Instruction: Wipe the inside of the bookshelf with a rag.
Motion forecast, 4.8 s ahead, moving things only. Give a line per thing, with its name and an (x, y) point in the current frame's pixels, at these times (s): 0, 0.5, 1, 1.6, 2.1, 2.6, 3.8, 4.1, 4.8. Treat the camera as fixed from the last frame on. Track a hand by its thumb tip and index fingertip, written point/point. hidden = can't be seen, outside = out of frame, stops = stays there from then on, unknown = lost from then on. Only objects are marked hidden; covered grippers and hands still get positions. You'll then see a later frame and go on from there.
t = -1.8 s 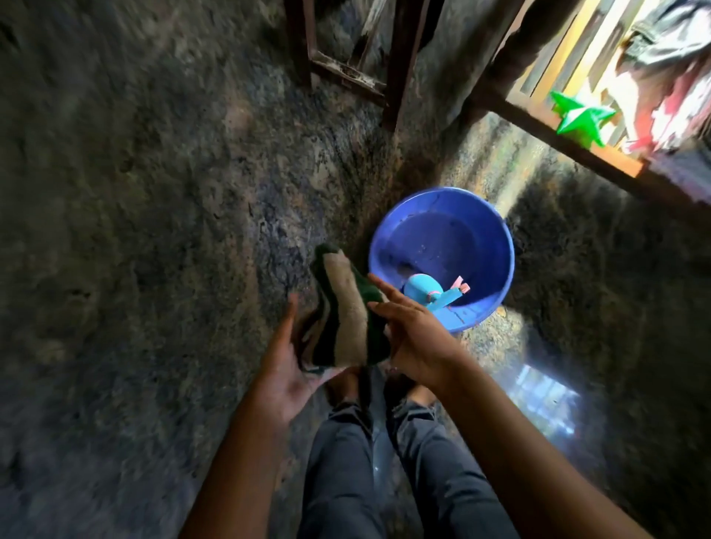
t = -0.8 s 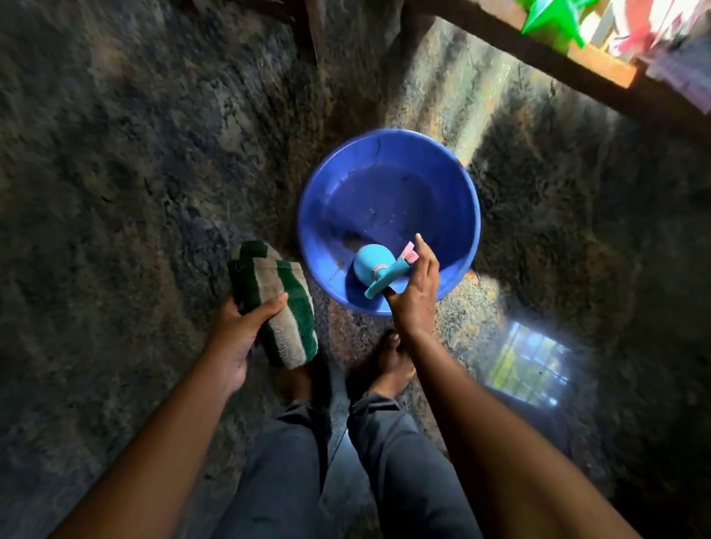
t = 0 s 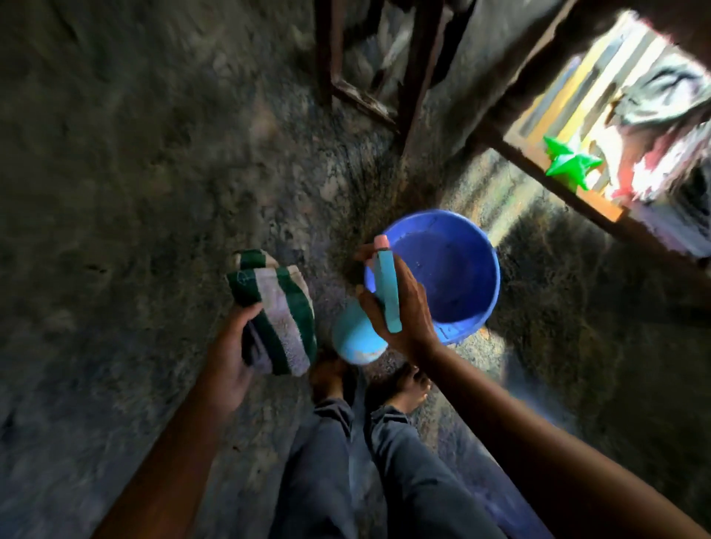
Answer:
green and white striped rag: (274, 313) outside hidden hidden hidden hidden hidden hidden hidden
left hand: (256, 309)/(267, 298) outside unknown

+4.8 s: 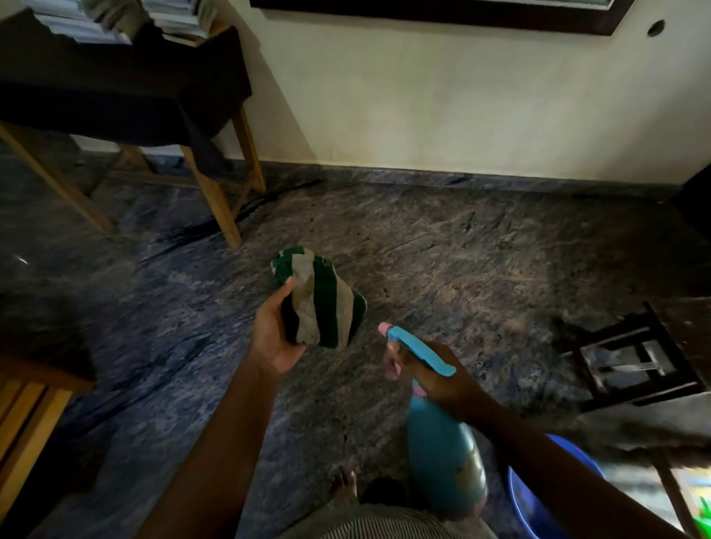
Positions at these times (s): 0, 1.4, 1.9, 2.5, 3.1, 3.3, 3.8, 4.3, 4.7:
green and white striped rag: (318, 299) (511, 408) (534, 448) (466, 422) (499, 411) (546, 399) (623, 386) (648, 406) (659, 426)
light blue spray bottle: (440, 428) (580, 463) (568, 486) (497, 434) (499, 449) stops
left hand: (298, 281)/(322, 276) (542, 392)/(540, 395) (564, 443)/(559, 437) (493, 417)/(488, 411) (522, 399)/(524, 399) (570, 378)/(582, 386) (678, 361)/(688, 370) (604, 354)/(594, 344) (585, 305)/(592, 311)
right hand: (393, 344)/(378, 345) (589, 444)/(598, 455) (576, 491)/(581, 487) (505, 439)/(503, 432) (535, 440)/(528, 436) (587, 438)/(576, 432) (690, 422)/(661, 413) (704, 395)/(680, 398) (685, 410)/(685, 417)

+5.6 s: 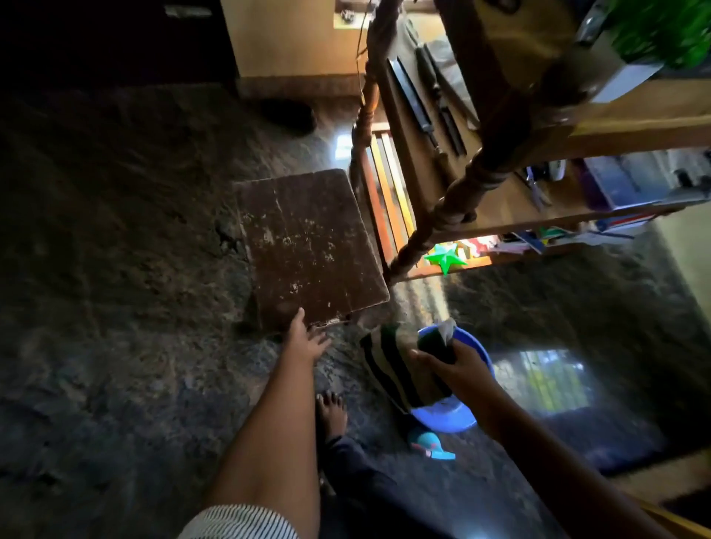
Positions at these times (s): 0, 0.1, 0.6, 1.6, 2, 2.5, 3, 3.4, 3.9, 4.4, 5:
green and white striped rag: (407, 363) (391, 338) (334, 331) outside outside outside outside outside outside outside outside
brown wooden stool: (311, 249) (308, 250) (285, 267) outside outside outside outside outside outside outside outside
left hand: (303, 308)/(313, 326) (302, 303)/(313, 317) (236, 329)/(257, 335) outside outside outside outside outside outside outside outside
right hand: (408, 352)/(416, 353) (393, 328)/(402, 329) (321, 339)/(328, 325) outside outside outside outside outside outside outside outside

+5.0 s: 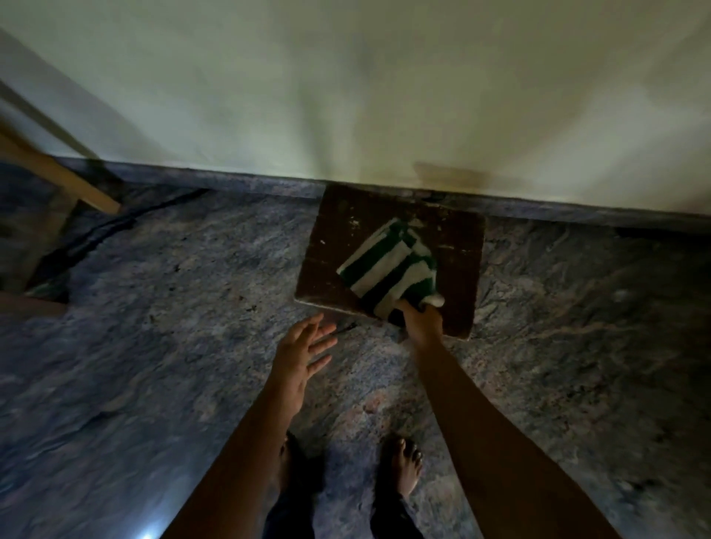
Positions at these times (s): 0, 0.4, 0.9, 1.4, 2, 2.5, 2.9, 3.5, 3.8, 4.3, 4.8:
green and white striped rag: (392, 270) (360, 396) (185, 193) (202, 66) outside hidden hidden hidden hidden hidden hidden
left hand: (311, 321)/(322, 317) (232, 319)/(259, 292) outside/(149, 53) unknown
right hand: (400, 302)/(419, 305) (362, 406)/(380, 334) (281, 125)/(384, 69) (317, 84)/outside unknown

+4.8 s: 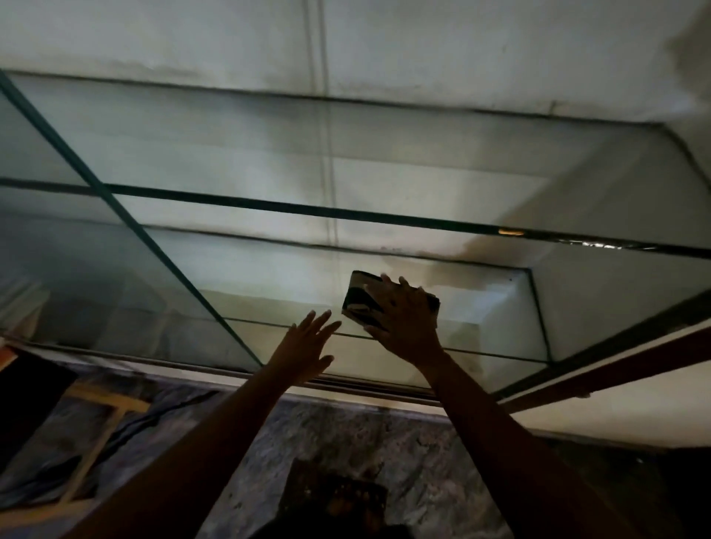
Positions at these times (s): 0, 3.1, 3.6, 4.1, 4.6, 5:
green and white striped rag: (387, 300) outside outside hidden hidden hidden

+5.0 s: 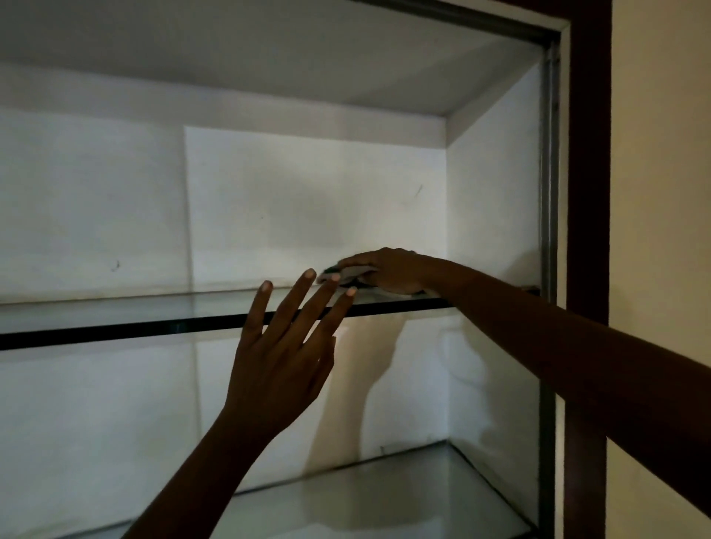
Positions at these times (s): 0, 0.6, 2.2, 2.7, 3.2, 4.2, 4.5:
green and white striped rag: (355, 276) (316, 390) hidden hidden (150, 535) (441, 463) (421, 462)
left hand: (323, 330)/(332, 281) (227, 467)/(221, 397) unknown
right hand: (355, 277)/(335, 264) (354, 383)/(290, 372) unknown

